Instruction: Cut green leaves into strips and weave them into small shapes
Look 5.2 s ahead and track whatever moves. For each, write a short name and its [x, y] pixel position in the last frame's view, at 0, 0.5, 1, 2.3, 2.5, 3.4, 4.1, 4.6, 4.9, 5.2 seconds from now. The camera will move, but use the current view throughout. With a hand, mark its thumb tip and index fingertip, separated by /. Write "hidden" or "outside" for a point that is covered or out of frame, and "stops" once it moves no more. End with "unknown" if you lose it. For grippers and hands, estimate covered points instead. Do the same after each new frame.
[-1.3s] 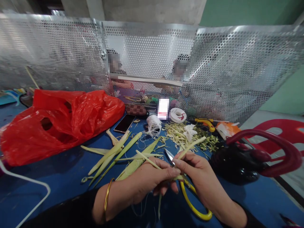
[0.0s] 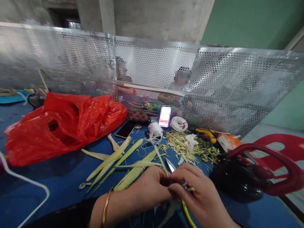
woven green leaf strip: [168, 177] [173, 184] [180, 190] [176, 177] [176, 177] [179, 180] [170, 164] [170, 165] [169, 163] [172, 166]
left hand: [181, 195]/[178, 199] [177, 206]/[181, 212] [187, 197]/[186, 202] [178, 169]/[181, 183] [181, 173]/[180, 184] [184, 182]/[182, 194] [177, 167]/[176, 168] [176, 168]/[177, 171] [175, 165]/[176, 164] [176, 167]/[177, 169]
right hand: [174, 182]/[172, 183] [175, 181]/[177, 187] [179, 168]/[185, 176] [179, 164]/[175, 176] [176, 167]/[175, 176] [179, 163]/[181, 174] [169, 180]/[169, 191] [169, 187]/[177, 204] [175, 182]/[178, 194] [176, 173]/[175, 176]

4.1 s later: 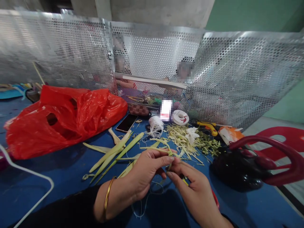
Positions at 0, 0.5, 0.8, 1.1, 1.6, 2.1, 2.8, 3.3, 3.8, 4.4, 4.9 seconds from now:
woven green leaf strip: [171, 156] [170, 157] [170, 155] [172, 158] [172, 161] [176, 161] [176, 171] [173, 173] [175, 175] [174, 172] [179, 175]
left hand: [177, 159]/[177, 160] [176, 160]/[178, 163] [176, 157]/[176, 156] [176, 159]/[177, 161] [174, 161]/[173, 158] [176, 163]/[176, 162] [180, 177]/[175, 176] [178, 164]/[180, 177] [181, 185]/[179, 193] [182, 191]/[182, 196] [183, 170]/[180, 182]
right hand: [169, 171]/[169, 181] [169, 178]/[177, 193] [175, 173]/[178, 184] [177, 164]/[176, 168] [176, 172]/[177, 181] [178, 158]/[179, 169] [177, 162]/[179, 170] [188, 155]/[185, 159] [172, 170]/[172, 170] [176, 169]/[177, 177] [185, 158]/[180, 158]

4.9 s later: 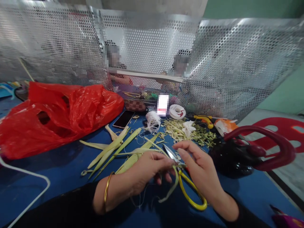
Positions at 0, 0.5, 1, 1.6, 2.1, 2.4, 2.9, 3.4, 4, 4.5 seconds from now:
woven green leaf strip: [174, 167] [173, 170] [171, 181] [170, 176] [173, 183] [176, 188] [176, 185] [170, 180] [169, 176] [165, 175]
left hand: [178, 162]/[176, 172] [172, 167]/[170, 163] [173, 181]/[170, 180] [168, 170]/[167, 169] [177, 181]/[175, 188] [181, 193]/[174, 196] [180, 188]/[174, 193] [173, 177]/[167, 185] [170, 173]/[166, 170] [171, 176]/[167, 171]
right hand: [180, 150]/[176, 151] [171, 173]/[174, 180] [171, 188]/[176, 206] [174, 179]/[175, 191] [179, 175]/[179, 181] [178, 177]/[180, 182] [180, 173]/[182, 183] [172, 182]/[176, 195] [181, 184]/[179, 186] [167, 189]/[170, 202]

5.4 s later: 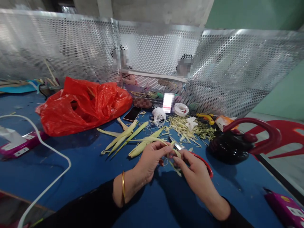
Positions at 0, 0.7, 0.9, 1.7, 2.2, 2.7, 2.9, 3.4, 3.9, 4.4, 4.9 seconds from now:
woven green leaf strip: [173, 151] [178, 159] [179, 161] [171, 151] [182, 159] [180, 166] [179, 169] [165, 152] [167, 146] [180, 152] [181, 152]
left hand: [173, 147]/[172, 150] [183, 160]/[178, 164] [184, 163]/[177, 166] [172, 146]/[167, 152] [180, 161]/[178, 166] [180, 176]/[179, 182] [181, 178]/[178, 183] [170, 144]/[169, 148] [164, 137]/[170, 145] [183, 157]/[183, 148] [176, 152]/[177, 152]
right hand: [176, 156]/[176, 161] [180, 152]/[180, 155] [182, 150]/[182, 154] [178, 165]/[169, 161] [196, 145]/[198, 138] [177, 155]/[177, 161] [178, 156]/[180, 162] [171, 178]/[161, 176] [181, 161]/[180, 152] [184, 151]/[181, 152] [186, 155]/[180, 155]

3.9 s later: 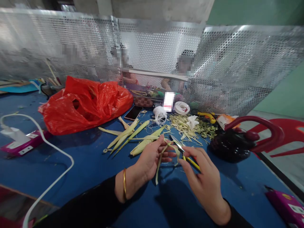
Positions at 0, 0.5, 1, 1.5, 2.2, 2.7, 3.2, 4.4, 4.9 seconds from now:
woven green leaf strip: [168, 144] [181, 150] [182, 150] [177, 152] [177, 152] [174, 148] [175, 149] [169, 150] [169, 151]
left hand: [165, 136]/[170, 144] [184, 155]/[184, 146] [178, 150]/[179, 150] [181, 150]/[176, 149] [180, 153]/[181, 154] [175, 147]/[176, 149] [178, 153]/[176, 153] [173, 146]/[172, 147] [174, 148]/[172, 147]
right hand: [182, 159]/[181, 150] [185, 149]/[181, 150] [187, 153]/[181, 153] [181, 155]/[177, 156] [179, 154]/[176, 159] [181, 151]/[175, 153] [181, 150]/[178, 153] [173, 168]/[168, 166] [169, 172]/[160, 168]

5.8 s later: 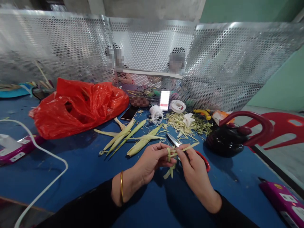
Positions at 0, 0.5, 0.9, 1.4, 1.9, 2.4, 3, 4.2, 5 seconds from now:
woven green leaf strip: [170, 154] [173, 154] [172, 151] [165, 145] [165, 150] [172, 152] [168, 147] stops
left hand: [174, 150]/[171, 150] [172, 153]/[172, 149] [177, 153]/[173, 150] [169, 145]/[168, 143] [170, 151]/[170, 150] [175, 156]/[178, 158] [172, 150]/[174, 152] [172, 150]/[167, 146] [170, 150]/[165, 146]
right hand: [179, 150]/[177, 153] [179, 149]/[178, 152] [178, 149]/[178, 153] [186, 145]/[188, 139] [175, 158]/[168, 158] [174, 151]/[175, 154] [173, 152]/[173, 154] [182, 150]/[181, 150] [180, 153]/[183, 163]

